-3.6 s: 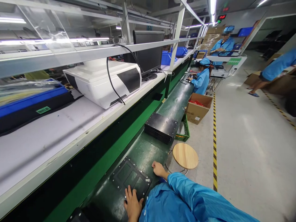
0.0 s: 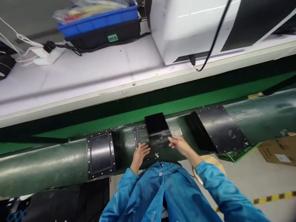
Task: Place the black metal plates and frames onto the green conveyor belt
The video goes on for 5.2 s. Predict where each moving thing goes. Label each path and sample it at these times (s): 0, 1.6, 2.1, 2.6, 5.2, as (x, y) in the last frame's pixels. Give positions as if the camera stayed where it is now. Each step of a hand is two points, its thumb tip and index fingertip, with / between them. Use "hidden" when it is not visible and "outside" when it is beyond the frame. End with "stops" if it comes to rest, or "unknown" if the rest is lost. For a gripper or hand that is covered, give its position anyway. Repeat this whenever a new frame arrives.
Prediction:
glossy black plate: (157, 129) hidden (145, 143) (144, 144) hidden
left hand: (141, 144)/(146, 146) (128, 146)/(128, 146) (138, 153)/(136, 154) (138, 153)/(137, 156) unknown

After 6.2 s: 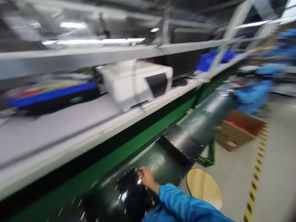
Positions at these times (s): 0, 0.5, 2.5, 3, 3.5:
stack of black metal plates: (184, 143) (184, 143) (178, 148) (180, 143) (183, 144)
left hand: (115, 200)/(110, 192) outside (178, 156)/(176, 153) unknown
right hand: (141, 176)/(139, 172) (114, 215)/(117, 214) (185, 138)/(184, 138) (185, 134)/(185, 133) (187, 135)/(188, 139)

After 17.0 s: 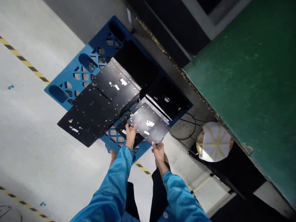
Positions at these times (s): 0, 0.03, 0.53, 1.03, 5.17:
black plate with three slots: (149, 123) (149, 124) (156, 116) (152, 120) (151, 117)
black plates with yellow sticker: (78, 125) (78, 125) (78, 125) (78, 125) (65, 128)
right hand: (154, 142)/(159, 141) (154, 144)/(161, 141) (167, 131)/(169, 127) (166, 126)/(166, 126) (80, 138)/(93, 136)

